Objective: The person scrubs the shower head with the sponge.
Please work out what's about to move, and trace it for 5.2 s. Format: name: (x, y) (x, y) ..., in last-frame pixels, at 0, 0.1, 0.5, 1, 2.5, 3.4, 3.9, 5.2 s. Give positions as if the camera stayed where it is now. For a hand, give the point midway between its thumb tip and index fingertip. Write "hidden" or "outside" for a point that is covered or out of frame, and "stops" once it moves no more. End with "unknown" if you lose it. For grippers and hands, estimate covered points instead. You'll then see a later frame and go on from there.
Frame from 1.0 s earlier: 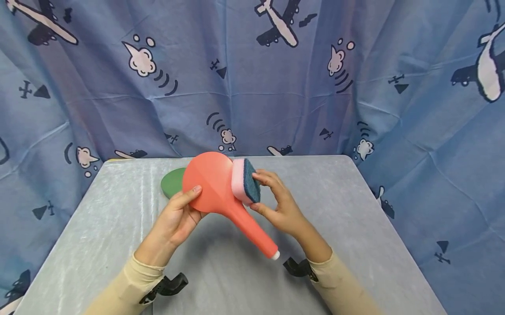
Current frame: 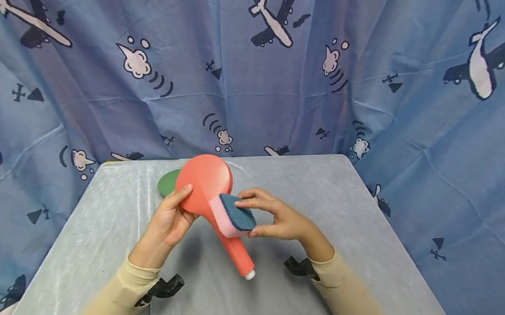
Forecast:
red shower head: (211, 198) (209, 197) (207, 194) (223, 215) (219, 217) (211, 205) (220, 200) (225, 187)
pink and blue sponge: (232, 215) (234, 200) (232, 212) (244, 184) (244, 180) (237, 187) (241, 181) (268, 171)
left hand: (201, 179) (204, 181) (202, 180) (222, 195) (220, 195) (208, 185) (219, 192) (227, 175)
right hand: (251, 217) (249, 208) (247, 219) (252, 195) (252, 189) (248, 193) (252, 187) (279, 173)

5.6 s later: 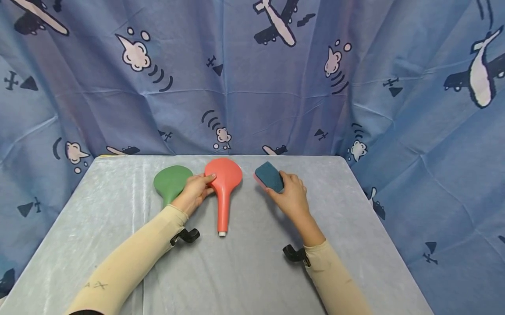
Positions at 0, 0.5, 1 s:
pink and blue sponge: (269, 178) (267, 186) (266, 189)
right hand: (281, 179) (281, 187) (280, 191)

